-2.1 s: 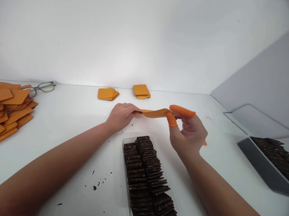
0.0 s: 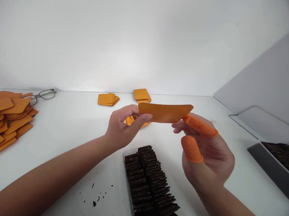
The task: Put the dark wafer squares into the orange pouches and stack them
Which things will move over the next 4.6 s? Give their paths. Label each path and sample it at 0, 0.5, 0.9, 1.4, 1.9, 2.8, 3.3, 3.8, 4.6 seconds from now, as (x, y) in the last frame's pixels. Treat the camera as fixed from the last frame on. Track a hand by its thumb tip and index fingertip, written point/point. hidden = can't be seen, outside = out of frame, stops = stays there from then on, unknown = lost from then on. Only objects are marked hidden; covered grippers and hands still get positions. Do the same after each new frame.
orange foil-lined pouch: (164, 113) (170, 108) (176, 120) (177, 142) (155, 126) (157, 140) (153, 143) (153, 139) (153, 139)
left hand: (151, 116)/(150, 120) (166, 118)/(157, 127) (143, 117)/(150, 107) (162, 146)/(183, 133) (156, 135)/(152, 118) (159, 145)/(163, 130) (153, 146)/(162, 131) (155, 143)/(162, 127) (145, 140)/(157, 129)
right hand: (180, 134)/(190, 116) (171, 138)/(182, 115) (168, 129)/(167, 125) (162, 143)/(165, 151) (158, 140)/(160, 129) (170, 180)/(173, 130) (177, 161)/(181, 136) (177, 159)/(162, 144) (165, 159)/(162, 151)

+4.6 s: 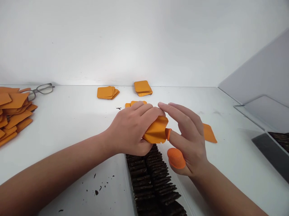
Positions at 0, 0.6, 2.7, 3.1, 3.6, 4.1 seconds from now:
orange foil-lined pouch: (156, 130) (148, 139) (122, 158) (117, 148) (120, 152) (120, 154)
left hand: (147, 131)/(160, 120) (154, 138)/(151, 137) (127, 159)/(125, 150) (125, 150)/(119, 140) (126, 157)/(124, 139) (127, 158)/(125, 143)
right hand: (169, 150)/(165, 142) (181, 177)/(155, 144) (135, 189)/(130, 155) (141, 148)/(133, 139) (134, 160)/(131, 149) (133, 166)/(130, 157)

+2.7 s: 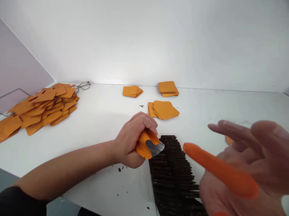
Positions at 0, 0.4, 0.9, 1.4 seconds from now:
orange foil-lined pouch: (149, 145) (143, 138) (145, 141) (146, 143)
left hand: (153, 147)/(153, 137) (150, 141)/(146, 131) (151, 147)/(151, 130) (151, 148)/(152, 134)
right hand: (157, 177)/(152, 150) (165, 144)/(156, 135) (157, 153)/(153, 145) (155, 158)/(152, 151)

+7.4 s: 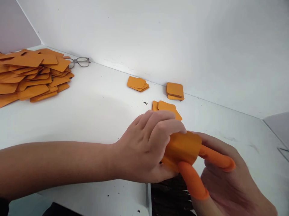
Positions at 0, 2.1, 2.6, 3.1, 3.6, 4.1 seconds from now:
orange foil-lined pouch: (182, 150) (11, 33) (38, 60) (45, 54) hidden hidden
left hand: (181, 157)/(186, 133) (13, 24)/(14, 32) (48, 62)/(37, 66) (48, 52)/(41, 57) (138, 80)/(137, 75) (143, 88)/(137, 73)

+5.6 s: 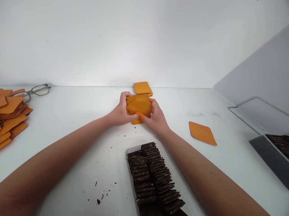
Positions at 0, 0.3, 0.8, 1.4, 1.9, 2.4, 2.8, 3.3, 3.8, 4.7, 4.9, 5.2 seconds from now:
small stack of orange pouches: (138, 106) (145, 104) (149, 105) (144, 106) (139, 108) (139, 107) (139, 107) (140, 106) (137, 105) (136, 109) (131, 98) (113, 93)
loose stack of orange pouches: (140, 107) (147, 105) (151, 107) (145, 107) (140, 109) (140, 108) (140, 109) (141, 107) (138, 107) (136, 109) (131, 98) (113, 93)
orange foil-lined pouch: hidden hidden hidden hidden hidden hidden hidden hidden hidden (144, 102) (157, 95) (158, 95)
left hand: (139, 114)/(132, 98) (145, 110)/(141, 91) (143, 113)/(151, 97) (138, 110)/(139, 103) (139, 111)/(138, 108) (136, 111)/(135, 103) (139, 109)/(143, 101) (139, 109)/(143, 97) (136, 109)/(140, 95) (140, 108)/(138, 97) (130, 97)/(127, 86) (111, 90)/(109, 85)
right hand: (137, 111)/(143, 100) (144, 107)/(151, 95) (144, 109)/(149, 94) (153, 108)/(146, 94) (150, 108)/(140, 100) (158, 107)/(148, 92) (152, 110)/(143, 96) (152, 108)/(142, 97) (147, 108)/(140, 98) (151, 100)/(149, 101) (162, 96)/(158, 100) (164, 95)/(159, 100)

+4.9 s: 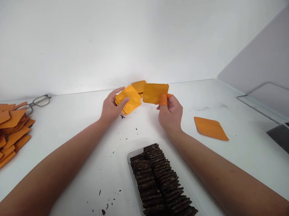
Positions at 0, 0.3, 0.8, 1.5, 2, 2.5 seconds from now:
small stack of orange pouches: (128, 100) (111, 96) (109, 94) stops
loose stack of orange pouches: (128, 100) (111, 96) (109, 94) stops
orange foil-lined pouch: (155, 94) (156, 93) (144, 102) (129, 103) (147, 111) (156, 106)
left hand: (128, 98)/(123, 88) (108, 93)/(107, 89) (136, 100)/(134, 90) (132, 108)/(120, 94) (171, 131)/(146, 73) unknown
right hand: (161, 93)/(158, 98) (162, 92)/(158, 98) (148, 100)/(150, 110) (134, 99)/(133, 102) (141, 107)/(158, 110) (136, 111)/(157, 110)

